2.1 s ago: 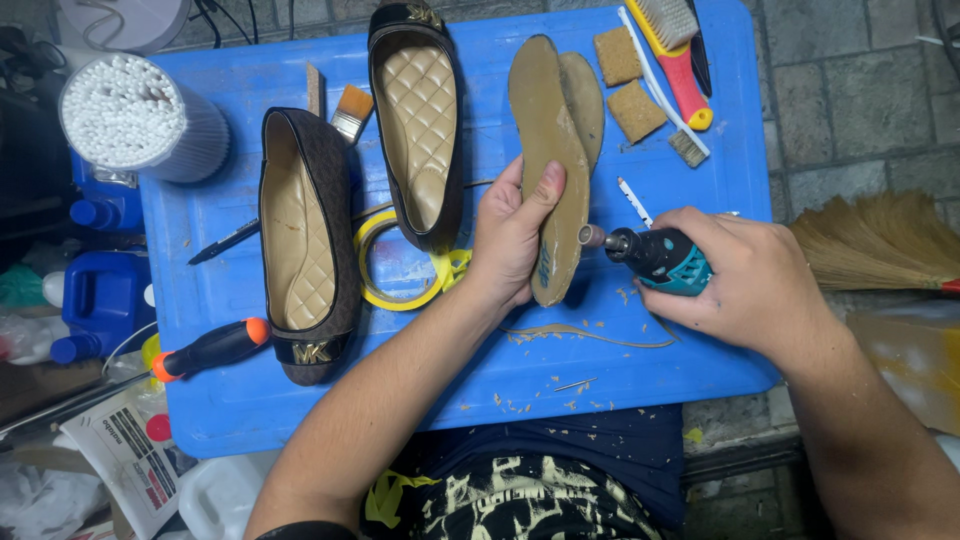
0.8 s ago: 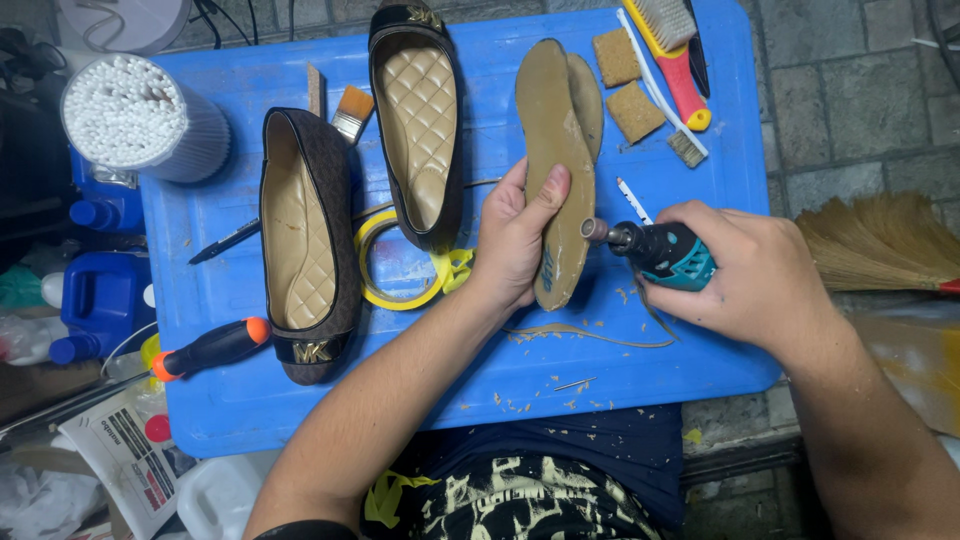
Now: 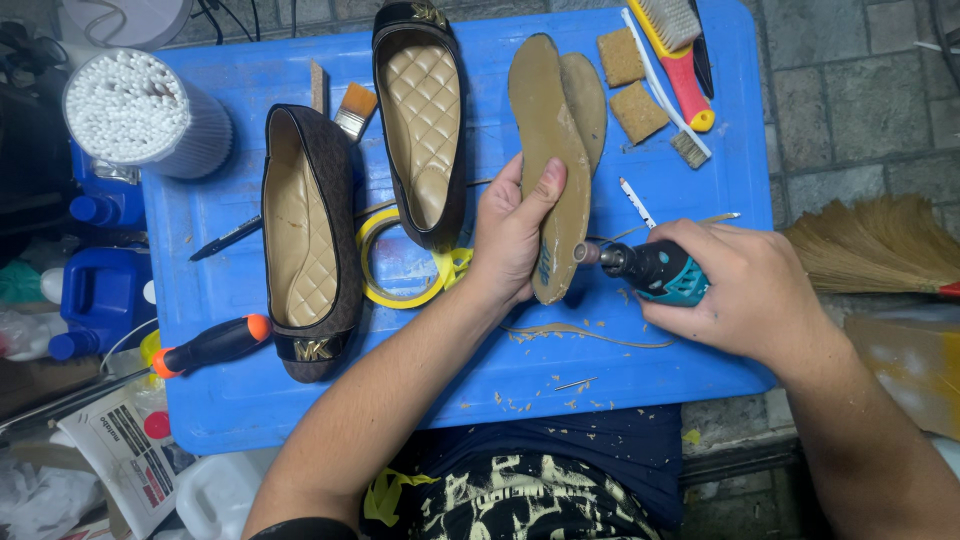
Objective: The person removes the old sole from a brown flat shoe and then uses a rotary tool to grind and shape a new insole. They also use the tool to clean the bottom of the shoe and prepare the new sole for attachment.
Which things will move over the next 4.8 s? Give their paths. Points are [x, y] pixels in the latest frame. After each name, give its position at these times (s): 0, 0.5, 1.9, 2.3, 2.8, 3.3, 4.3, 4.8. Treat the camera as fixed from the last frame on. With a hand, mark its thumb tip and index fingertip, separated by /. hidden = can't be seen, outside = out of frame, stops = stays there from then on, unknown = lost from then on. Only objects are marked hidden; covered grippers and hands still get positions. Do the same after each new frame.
teal and black rotary tool: [669, 273] [653, 300] [756, 260] [775, 253] [780, 267] [775, 270] [768, 278] [763, 280]
tan sole with blue writing: [555, 171] [552, 170] [617, 297] [598, 323] [630, 356] [631, 354] [622, 339] [617, 335]
left hand: [556, 161]/[573, 155] [552, 158]/[564, 144] [629, 278]/[646, 242] [634, 274]/[639, 238] [700, 305]/[702, 291] [699, 300]/[703, 294] [679, 276]/[684, 273] [673, 264]/[680, 263]
right hand: [646, 304]/[656, 245] [638, 331]/[642, 271] [710, 273]/[738, 225] [723, 266]/[751, 217] [731, 284]/[759, 233] [730, 284]/[754, 239] [726, 291]/[750, 247] [725, 295]/[746, 253]

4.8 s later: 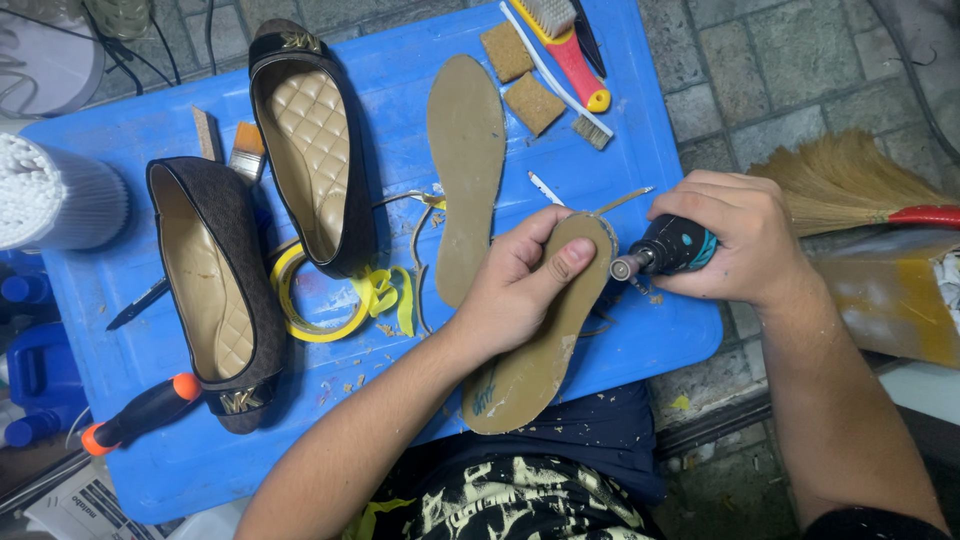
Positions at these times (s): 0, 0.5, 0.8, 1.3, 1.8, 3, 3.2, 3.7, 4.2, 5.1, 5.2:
teal and black rotary tool: [682, 245] [678, 237] [662, 242] [652, 251] [688, 238] [638, 202] [635, 201] [612, 216] [604, 232] [666, 226] [673, 216]
tan sole with blue writing: [547, 326] [543, 322] [540, 318] [540, 313] [537, 275] [485, 286] [498, 291] [492, 292] [491, 293] [460, 253] [471, 250]
left hand: [586, 246]/[598, 243] [567, 228]/[587, 231] [548, 213]/[578, 214] [542, 205]/[567, 220] [540, 215]/[543, 184] [492, 177]/[524, 172] [488, 175]/[518, 179] [483, 172]/[518, 179] [481, 174]/[513, 185] [385, 132]/[480, 121] [424, 135]/[483, 108]
right hand: [652, 265]/[660, 220] [644, 257]/[656, 208] [630, 263]/[643, 213] [627, 273]/[633, 226] [652, 256]/[665, 208] [605, 239]/[629, 174] [608, 241]/[629, 179] [596, 253]/[605, 189] [584, 266]/[597, 203] [627, 262]/[648, 193] [632, 250]/[659, 186]

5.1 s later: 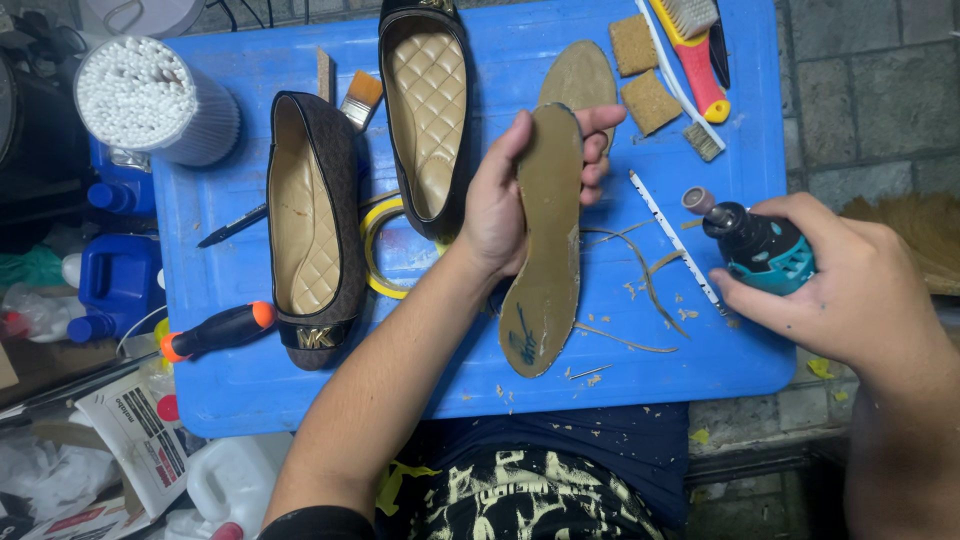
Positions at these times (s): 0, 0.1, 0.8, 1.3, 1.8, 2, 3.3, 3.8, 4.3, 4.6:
teal and black rotary tool: [771, 252] [780, 243] [724, 199] [706, 206] [683, 156] [678, 156] [675, 164] [684, 184] stops
tan sole with blue writing: [549, 240] [557, 240] [554, 239] [569, 244] [487, 330] [480, 327] [412, 293] [538, 210] [555, 202] [547, 156]
brown flat shoe with gold buckle: [315, 229] [315, 229] [315, 229] [315, 229] [315, 229] [315, 229] [315, 229] [322, 180] [307, 170] [513, 220]
left hand: [519, 105]/[610, 112] [553, 116]/[608, 100] [706, 342]/[664, 254] [593, 265]/[538, 189] [518, 380]/[538, 268] [509, 382]/[554, 317] [367, 233]/[380, 187] [357, 199]/[255, 149] [352, 231]/[209, 143] [531, 295]/[605, 283]
right hand: [720, 281]/[757, 216] [727, 270]/[770, 211] [740, 135]/[704, 140] [651, 214]/[700, 139] [649, 174]/[689, 103] [650, 173]/[683, 107] [627, 166]/[669, 90] [549, 206]/[501, 155] [604, 110]/[499, 145] [651, 116]/[499, 145]

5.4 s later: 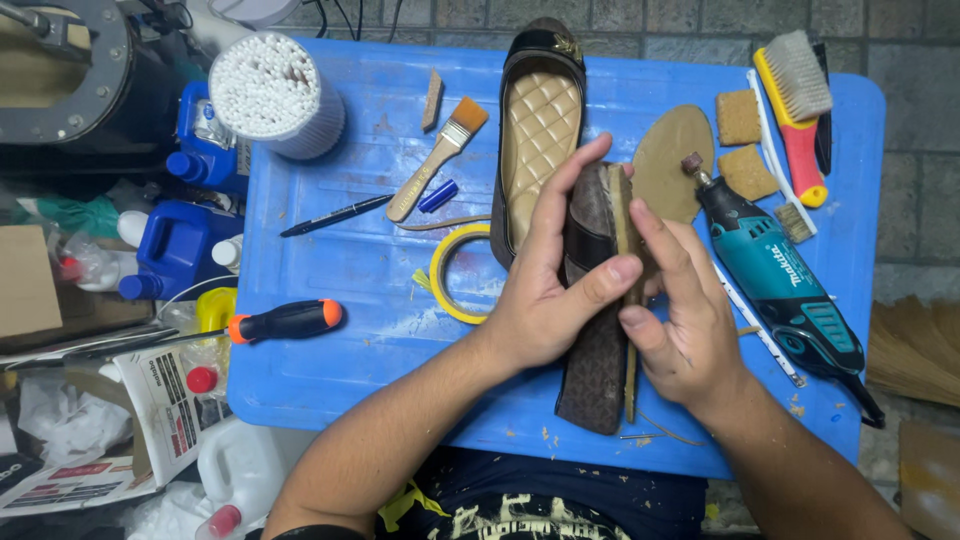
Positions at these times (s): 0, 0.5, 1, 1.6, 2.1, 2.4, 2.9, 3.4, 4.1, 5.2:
tan sole with blue writing: [627, 293] [649, 280] [643, 280] [583, 262] [546, 228] [527, 216] [514, 208] [527, 207] [512, 191] [562, 230]
brown flat shoe with gold buckle: [593, 300] [595, 294] [593, 299] [553, 297] [523, 279] [511, 264] [503, 259] [516, 258] [501, 234] [593, 201]
left hand: [634, 269]/[589, 155] [639, 291]/[607, 171] [638, 294]/[607, 176] [533, 196]/[526, 111] [484, 180]/[460, 90] [463, 165]/[430, 81] [453, 160]/[411, 85] [462, 162]/[419, 81] [446, 146]/[378, 86] [522, 183]/[507, 106]
right hand: [624, 314]/[641, 207] [641, 318]/[642, 212] [625, 318]/[627, 213] [611, 303]/[595, 236] [577, 350]/[579, 238] [567, 388]/[570, 240] [550, 363]/[563, 250] [564, 352]/[571, 253] [560, 337]/[582, 245] [619, 319]/[622, 221]

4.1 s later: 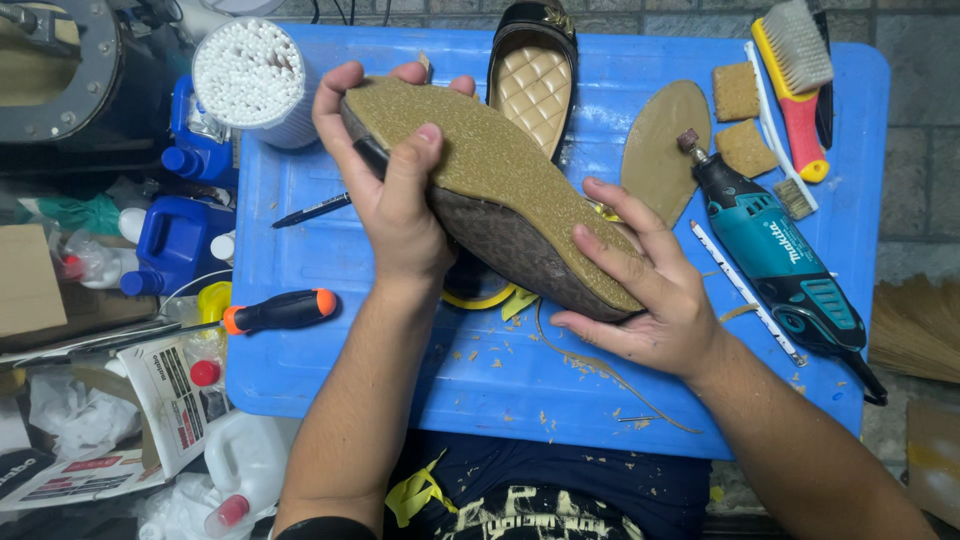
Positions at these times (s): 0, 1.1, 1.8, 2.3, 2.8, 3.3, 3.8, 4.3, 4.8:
tan sole with blue writing: [498, 180] [551, 218] [536, 237] [537, 234] [543, 239] [538, 229] [567, 249] [546, 215] [543, 184]
brown flat shoe with gold buckle: [487, 225] [581, 187] [562, 210] [560, 206] [558, 210] [550, 193] [577, 219] [559, 174] [545, 236]
left hand: [428, 136]/[357, 77] [505, 171]/[489, 92] [475, 191]/[492, 138] [486, 196]/[482, 149] [501, 184]/[479, 161] [509, 217]/[480, 116] [566, 279]/[548, 204] [390, 147]/[419, 111] [437, 125]/[426, 69]
right hand: [555, 327]/[572, 233] [614, 308]/[614, 207] [608, 312]/[609, 210] [611, 307]/[607, 209] [613, 295]/[609, 203] [626, 276]/[625, 207] [653, 262]/[645, 196] [655, 260]/[690, 170] [686, 224]/[642, 188]

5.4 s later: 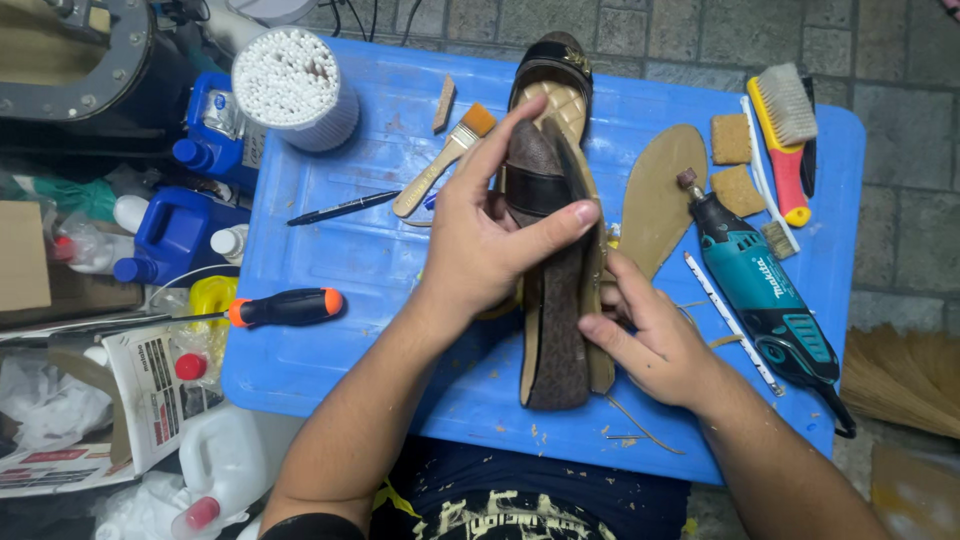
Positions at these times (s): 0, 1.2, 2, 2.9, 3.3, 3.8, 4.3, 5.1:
tan sole with blue writing: [594, 255] [684, 163] [790, 211] [620, 242] [595, 288] [561, 350] stops
brown flat shoe with gold buckle: [552, 262] [369, 272] [369, 272] [369, 272] [369, 272] [377, 240] [404, 139] hidden
brown flat shoe with gold buckle: [550, 108] [550, 108] [550, 108] [554, 142] [644, 208] [667, 192] [646, 202] [437, 146]
left hand: [589, 214]/[539, 100] [664, 260]/[660, 223] [692, 347]/[647, 350] [438, 172]/[502, 179] [548, 273]/[586, 247] [401, 294]/[364, 251] [407, 155]/[401, 138] [448, 188]/[379, 108]
right hand: [591, 324]/[597, 258] [732, 252]/[647, 178] [867, 203]/[886, 188] [643, 233]/[671, 176] [633, 266]/[653, 187] [654, 245]/[661, 181] [648, 241]/[650, 178] [621, 256]/[613, 232]

